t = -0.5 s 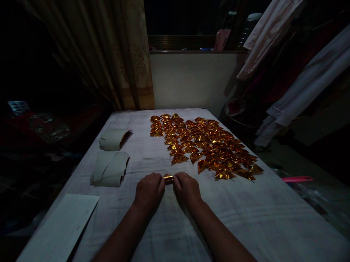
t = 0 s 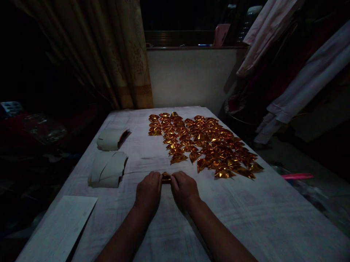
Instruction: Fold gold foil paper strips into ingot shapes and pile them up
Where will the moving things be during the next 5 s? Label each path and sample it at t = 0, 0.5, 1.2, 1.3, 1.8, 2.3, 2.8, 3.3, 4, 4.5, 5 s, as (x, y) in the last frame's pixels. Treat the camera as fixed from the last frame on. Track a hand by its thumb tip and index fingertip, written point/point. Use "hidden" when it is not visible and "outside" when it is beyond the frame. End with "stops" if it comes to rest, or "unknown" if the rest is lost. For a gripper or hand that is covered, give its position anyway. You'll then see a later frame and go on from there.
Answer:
gold foil ingot: (166, 178) (166, 179) (178, 169) (178, 169) (181, 167) stops
curled gray-backed gold foil piece: (99, 168) (99, 168) (99, 168) (99, 168) (99, 168) (99, 168) (99, 168) (98, 167) (90, 158) (80, 165) (75, 157)
left hand: (160, 177)/(160, 182) (161, 179)/(162, 184) (163, 177)/(162, 183) (163, 178)/(162, 184) (163, 178)/(162, 184) (160, 178)/(158, 187) (138, 183)/(141, 183) (100, 177)/(96, 170) (81, 172)/(81, 169) (67, 178)/(65, 174) (62, 167)/(61, 168)
right hand: (173, 177)/(172, 182) (171, 178)/(170, 183) (185, 168)/(184, 171) (185, 167)/(185, 170) (187, 166)/(187, 164) (176, 183)/(175, 185) (178, 183)/(177, 185) (179, 185)/(177, 187) stops

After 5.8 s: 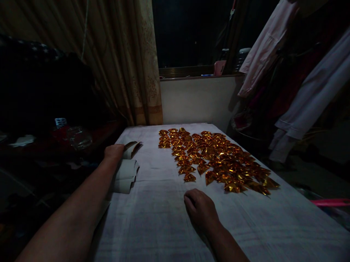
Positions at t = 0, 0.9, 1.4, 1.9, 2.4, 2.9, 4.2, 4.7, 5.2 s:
left hand: (127, 149)/(125, 147) (129, 182)/(128, 173) (126, 179)/(127, 175) (128, 178)/(125, 176) (127, 180)/(126, 175) (125, 179)/(123, 176) (128, 184)/(129, 178) (127, 186)/(128, 184) (124, 183)/(124, 184)

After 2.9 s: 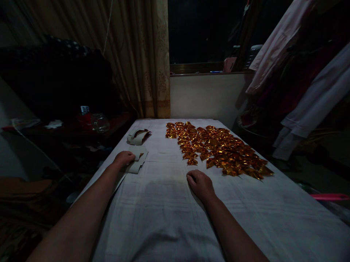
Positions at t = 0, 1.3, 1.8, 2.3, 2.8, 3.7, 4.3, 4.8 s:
left hand: (136, 159)/(134, 157) (139, 163)/(139, 159) (138, 164)/(139, 163) (136, 162)/(136, 163) (137, 165)/(137, 163) stops

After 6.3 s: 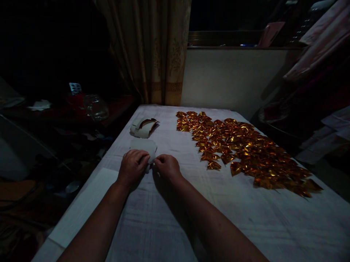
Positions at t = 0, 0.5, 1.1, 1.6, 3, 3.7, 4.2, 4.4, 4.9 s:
gray-backed gold foil sheet: (144, 148) (145, 149) (148, 149) (148, 149) (145, 140) (179, 172) (184, 179) (183, 177) (181, 176)
left hand: (148, 156)/(149, 156) (152, 164)/(152, 154) (152, 163)/(154, 156) (152, 162)/(154, 154) (136, 151)/(137, 142) (182, 189)/(180, 190) (178, 175)/(178, 177) (176, 171)/(177, 168) (174, 169)/(174, 168)
right hand: (155, 160)/(153, 163) (159, 159)/(158, 164) (161, 158)/(161, 163) (157, 158)/(159, 164) (172, 165)/(172, 152) (189, 189)/(185, 187) (191, 175)/(189, 175) (191, 172)/(189, 169) (190, 172)/(190, 173)

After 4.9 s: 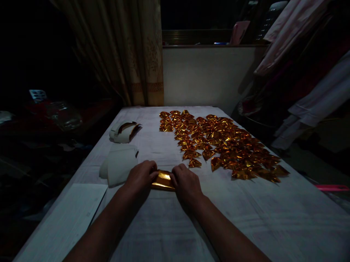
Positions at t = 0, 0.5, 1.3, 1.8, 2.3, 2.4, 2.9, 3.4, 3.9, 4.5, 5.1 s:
gray-backed gold foil sheet: (163, 180) (166, 181) (167, 178) (167, 179) (168, 184) stops
left hand: (156, 173)/(156, 172) (161, 170)/(157, 172) (161, 170)/(159, 164) (163, 169)/(159, 164) (161, 176)/(164, 171) (162, 177)/(164, 174) (164, 183)/(167, 182) (164, 183)/(167, 181) (168, 189)/(167, 185) (169, 191)/(168, 182) (159, 191)/(164, 179)
right hand: (173, 174)/(173, 175) (174, 174)/(173, 169) (174, 173)/(175, 177) (175, 171)/(173, 176) (176, 176)/(175, 178) (176, 176)/(176, 178) (174, 178)/(170, 176) (169, 208)/(165, 197) (179, 219)/(174, 193) (172, 213)/(169, 189) (174, 218)/(172, 193)

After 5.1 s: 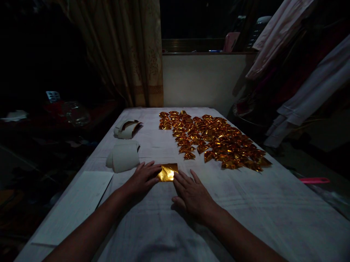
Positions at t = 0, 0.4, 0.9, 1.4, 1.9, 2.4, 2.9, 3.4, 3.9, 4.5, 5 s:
left hand: (157, 179)/(162, 169) (153, 180)/(159, 169) (165, 184)/(165, 183) (163, 178)/(161, 182) (159, 173)/(159, 176) (159, 173)/(159, 175) (159, 174)/(159, 175) (161, 175)/(163, 176) (158, 180)/(168, 176) (149, 181)/(161, 177) (159, 182)/(168, 176)
right hand: (170, 199)/(169, 180) (173, 198)/(170, 181) (176, 189)/(175, 183) (177, 178)/(175, 179) (178, 173)/(180, 176) (178, 173)/(180, 176) (179, 173)/(180, 177) (176, 174)/(175, 175) (176, 174)/(174, 175) (164, 171)/(172, 170) (176, 172)/(179, 172)

